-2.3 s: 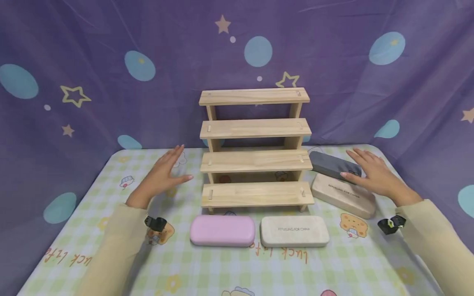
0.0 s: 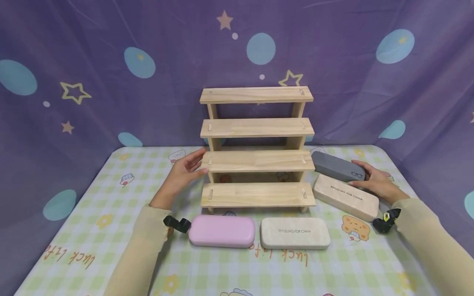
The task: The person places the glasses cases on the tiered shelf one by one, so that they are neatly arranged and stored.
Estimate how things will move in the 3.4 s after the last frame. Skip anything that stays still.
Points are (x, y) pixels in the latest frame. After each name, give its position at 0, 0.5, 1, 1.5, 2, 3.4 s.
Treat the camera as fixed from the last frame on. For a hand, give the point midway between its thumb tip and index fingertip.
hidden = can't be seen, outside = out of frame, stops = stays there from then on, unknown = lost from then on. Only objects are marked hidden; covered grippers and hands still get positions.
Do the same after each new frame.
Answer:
dark gray glasses case: (338, 167) (340, 167) (347, 168) (359, 152) (362, 137) (311, 91)
right hand: (346, 171) (347, 172) (356, 171) (368, 157) (371, 141) (320, 91)

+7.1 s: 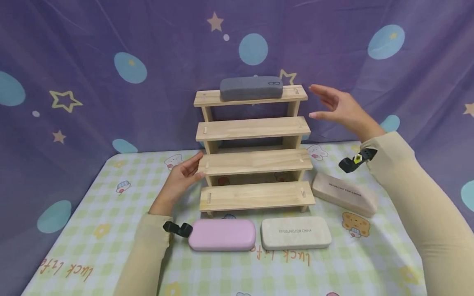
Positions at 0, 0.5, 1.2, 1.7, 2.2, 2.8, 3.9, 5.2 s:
beige rectangular glasses case: (344, 194) (344, 194) (344, 194) (344, 194) (344, 194) (345, 195) (346, 194) (359, 175)
right hand: (305, 100) (315, 137) (333, 175) (354, 190) (357, 192) (353, 195) (352, 198) (370, 181)

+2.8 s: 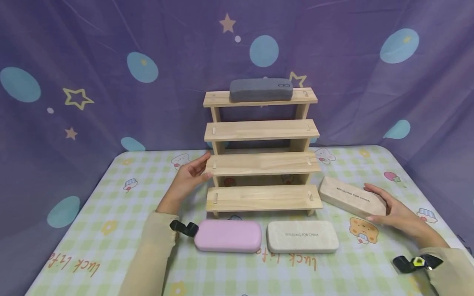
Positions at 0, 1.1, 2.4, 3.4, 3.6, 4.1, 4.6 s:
beige rectangular glasses case: (353, 199) (354, 198) (370, 180) (350, 163) (346, 160) (327, 151) (304, 145)
right hand: (361, 200) (360, 202) (379, 186) (360, 168) (355, 165) (337, 154) (315, 145)

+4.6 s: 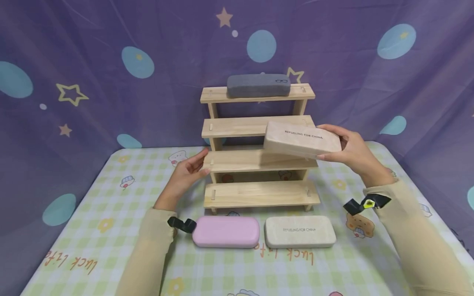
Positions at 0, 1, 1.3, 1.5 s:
beige rectangular glasses case: (302, 141) (273, 123) (267, 121) (265, 120)
right hand: (312, 141) (282, 120) (277, 118) (274, 118)

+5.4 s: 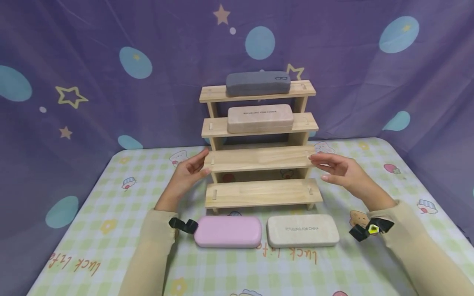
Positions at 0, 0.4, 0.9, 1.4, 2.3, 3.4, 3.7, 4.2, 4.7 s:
off-white rounded glasses case: (303, 230) (303, 230) (303, 230) (303, 230) (302, 231) (302, 231) (302, 232) (306, 229) (306, 220)
right hand: (311, 167) (316, 186) (319, 206) (314, 218) (310, 227) (308, 230) (307, 230) (311, 228) (313, 218)

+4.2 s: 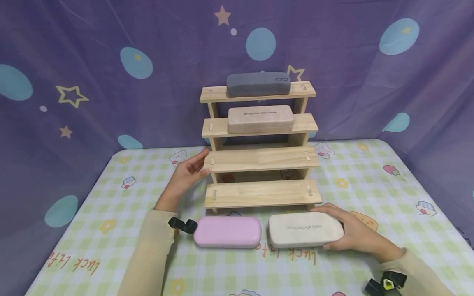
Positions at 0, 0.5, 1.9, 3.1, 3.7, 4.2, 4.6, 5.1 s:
off-white rounded glasses case: (306, 229) (306, 221) (289, 180) (272, 165) (268, 158) (264, 155) stops
right hand: (311, 228) (312, 219) (296, 178) (278, 162) (274, 154) (271, 153) stops

